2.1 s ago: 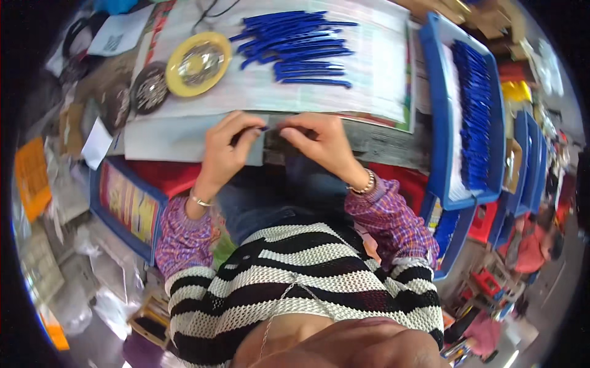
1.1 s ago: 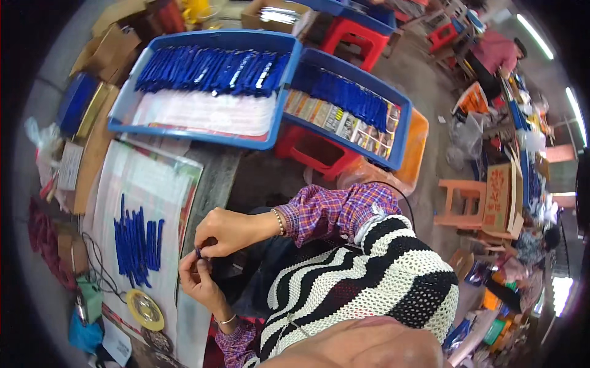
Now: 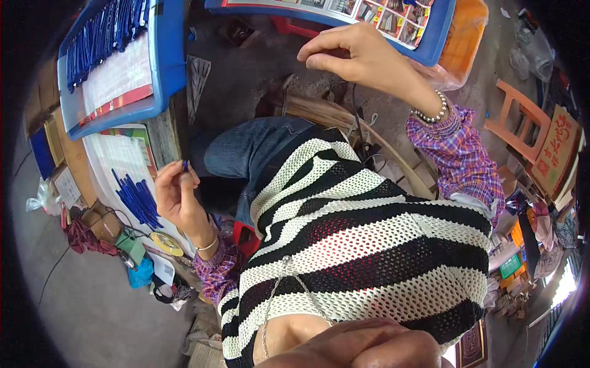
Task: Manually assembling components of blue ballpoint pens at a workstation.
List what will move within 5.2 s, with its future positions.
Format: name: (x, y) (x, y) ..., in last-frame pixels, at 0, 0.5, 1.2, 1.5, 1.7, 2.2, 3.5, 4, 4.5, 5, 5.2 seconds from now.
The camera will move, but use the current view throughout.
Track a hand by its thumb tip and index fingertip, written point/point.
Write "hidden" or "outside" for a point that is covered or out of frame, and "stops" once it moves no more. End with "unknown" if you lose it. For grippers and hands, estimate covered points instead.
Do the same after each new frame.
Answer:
blue pen barrel: (185, 166) (202, 153) (222, 142) (228, 137) (225, 130) outside hidden hidden hidden hidden hidden
blue pen barrel: (151, 198) (151, 198) (151, 198) (151, 198) (151, 198) (151, 198) (151, 198) (151, 198) (151, 198) (158, 192) (155, 182)
blue pen barrel: (150, 198) (150, 198) (150, 198) (150, 198) (150, 198) (150, 198) (150, 198) (150, 198) (150, 198) (161, 203) (158, 198)
left hand: (186, 172)/(181, 164) (202, 160)/(198, 150) (223, 150)/(216, 139) (229, 148)/(223, 137) (229, 144)/(221, 131) (236, 148)/(232, 135) (247, 155)/(247, 147) (241, 169)/(240, 165) (233, 186)/(229, 183) (216, 217)/(212, 215) (196, 236)/(190, 236)
right hand: (311, 64)/(306, 55) (268, 102)/(259, 95) (230, 141)/(227, 132) (232, 143)/(235, 137) (229, 135)/(228, 130) outside outside (181, 9)/(167, 9) (151, 187)/(144, 192) (158, 180)/(151, 184) (155, 171)/(148, 173)

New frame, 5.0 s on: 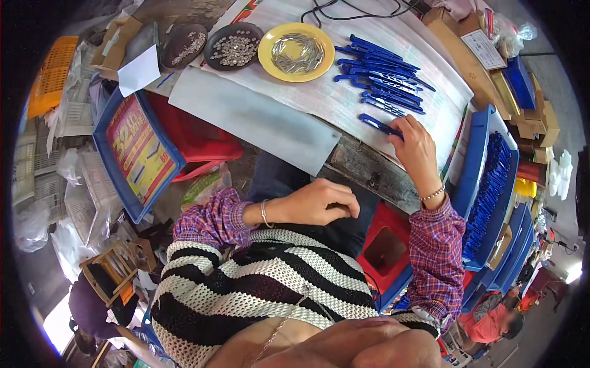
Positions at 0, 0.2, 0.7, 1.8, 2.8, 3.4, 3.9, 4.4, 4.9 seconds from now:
blue pen barrel: (383, 126) (393, 133) (431, 172) (409, 197) (368, 200) (374, 205) (350, 198) (341, 197) (342, 197)
blue pen barrel: (379, 128) (388, 133) (391, 137) stops
small metal pin: hidden hidden hidden (309, 56) (361, 193) hidden hidden (339, 190) (339, 191)
left hand: (347, 215)/(352, 214) (333, 171)/(342, 167) (301, 62)/(305, 49) (300, 63)/(309, 58) (359, 191)/(366, 192) (371, 206)/(376, 196) (193, 55)/(193, 45) (192, 50)/(194, 48) (197, 46)/(198, 42)
right hand: (393, 138)/(397, 128) (401, 143)/(407, 136) (439, 175)/(442, 173) (403, 203)/(400, 195) (368, 205)/(368, 197) (373, 206)/(367, 206) (354, 202)/(349, 198) (346, 200)/(340, 197) (345, 201)/(339, 198)

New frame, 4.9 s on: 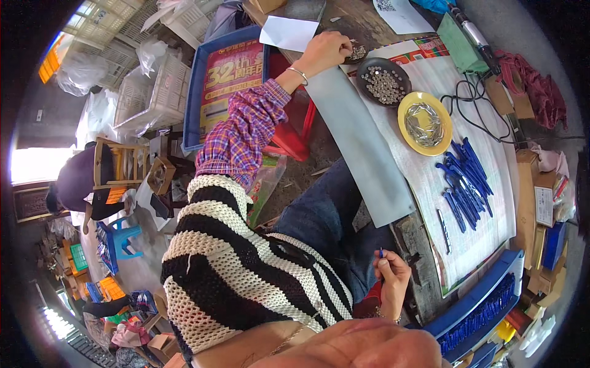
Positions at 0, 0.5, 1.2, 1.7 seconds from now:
blue pen barrel: (382, 254) (379, 255) (384, 257) (399, 259)
left hand: (346, 51)/(347, 48) (342, 46)/(341, 43) (343, 50)/(345, 47) (403, 219)/(411, 224)
right hand: (381, 258)/(377, 253) (379, 259)/(376, 254) (385, 262)/(381, 255) (395, 262)/(403, 254)

